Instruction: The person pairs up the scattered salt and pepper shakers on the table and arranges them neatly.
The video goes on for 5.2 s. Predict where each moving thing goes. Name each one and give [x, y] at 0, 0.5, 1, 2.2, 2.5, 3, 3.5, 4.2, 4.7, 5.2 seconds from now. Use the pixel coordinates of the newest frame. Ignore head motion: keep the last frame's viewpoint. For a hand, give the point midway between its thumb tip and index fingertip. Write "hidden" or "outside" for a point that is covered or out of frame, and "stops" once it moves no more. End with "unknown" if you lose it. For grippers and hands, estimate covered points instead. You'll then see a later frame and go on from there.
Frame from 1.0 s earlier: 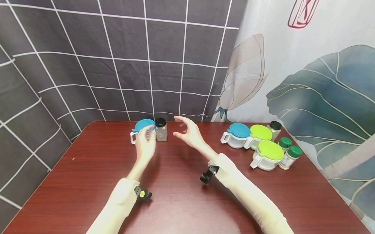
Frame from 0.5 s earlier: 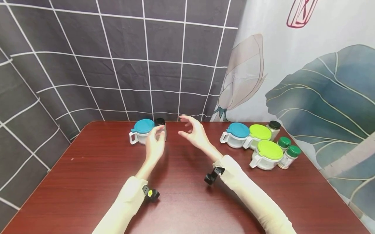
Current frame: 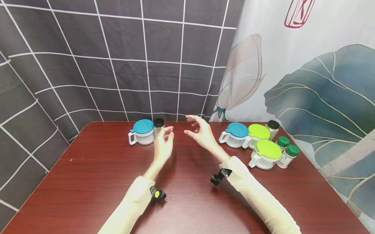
left hand: [174, 130] [183, 132] [191, 134] [207, 141] [211, 143] [215, 143] [219, 143] [230, 146] [236, 149] [242, 151]
right hand: [187, 124] [195, 126] [201, 125] [224, 128] [230, 130] [240, 129] [250, 131] [263, 136] [269, 140] [275, 140]

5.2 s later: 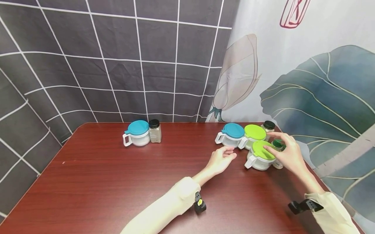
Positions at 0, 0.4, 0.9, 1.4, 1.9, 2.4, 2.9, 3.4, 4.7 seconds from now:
white seasoning pot with lime-green lid: [262, 155] [262, 155] [262, 155] [262, 155] [262, 155] [262, 155] [263, 156] [260, 157] [253, 160]
shaker with dark green cap: [285, 157] [285, 157] [285, 157] [285, 157] [285, 157] [285, 157] [285, 157] [283, 158] [272, 159]
left hand: [238, 152] [242, 153] [248, 157] [253, 159] [254, 160] [255, 162] [256, 165] [252, 161] [244, 155]
right hand: [271, 141] [276, 143] [280, 143] [286, 144] [289, 147] [289, 148] [288, 149] [285, 150] [276, 153]

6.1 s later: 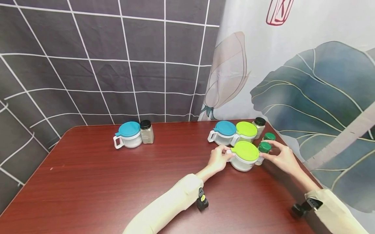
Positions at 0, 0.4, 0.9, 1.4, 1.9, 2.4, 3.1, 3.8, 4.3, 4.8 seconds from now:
white seasoning pot with lime-green lid: [244, 156] [242, 156] [239, 155] [237, 153] [233, 152] [228, 151] [219, 149] [210, 147] [205, 147] [197, 146]
shaker with dark green cap: [262, 153] [260, 154] [258, 153] [256, 152] [252, 150] [247, 148] [240, 146] [232, 145] [227, 144] [222, 143]
left hand: [236, 154] [234, 152] [230, 151] [228, 149] [224, 148] [218, 148] [210, 146] [201, 146] [196, 145] [189, 145]
right hand: [266, 148] [263, 149] [260, 148] [258, 145] [254, 144] [250, 142] [242, 140] [234, 139] [229, 137] [224, 137]

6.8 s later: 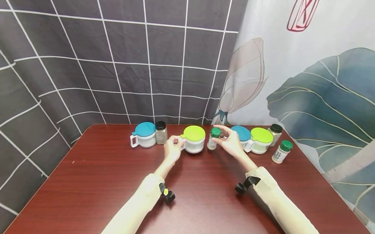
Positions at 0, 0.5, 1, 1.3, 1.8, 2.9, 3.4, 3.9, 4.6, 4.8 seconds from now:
shaker with dark green cap: [214, 138] [210, 137] [208, 136] [207, 135] [205, 136] [205, 134] stops
right hand: [216, 133] [213, 132] [210, 130] [209, 129] [208, 131] [208, 129] stops

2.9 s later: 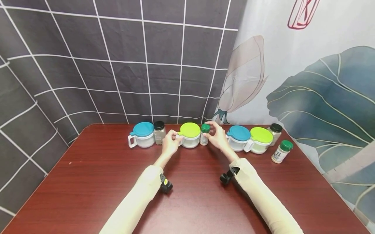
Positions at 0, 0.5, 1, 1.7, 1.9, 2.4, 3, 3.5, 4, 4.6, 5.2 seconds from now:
left hand: [183, 137] [183, 136] [184, 135] [183, 135] [184, 135] [184, 135] [184, 132] [189, 129] [199, 130] [212, 132] [222, 133]
right hand: [207, 129] [208, 128] [208, 128] [208, 127] [208, 127] [209, 127] [210, 127] [214, 128] [221, 128] [234, 128] [248, 127]

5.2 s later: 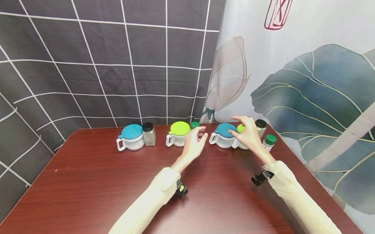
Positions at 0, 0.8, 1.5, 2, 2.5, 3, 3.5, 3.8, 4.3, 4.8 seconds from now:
left hand: [209, 131] [213, 130] [214, 130] [216, 129] [217, 130] [218, 131] [218, 132] stops
right hand: [233, 124] [245, 123] [250, 121] [256, 121] [261, 121] [265, 122] [265, 124] stops

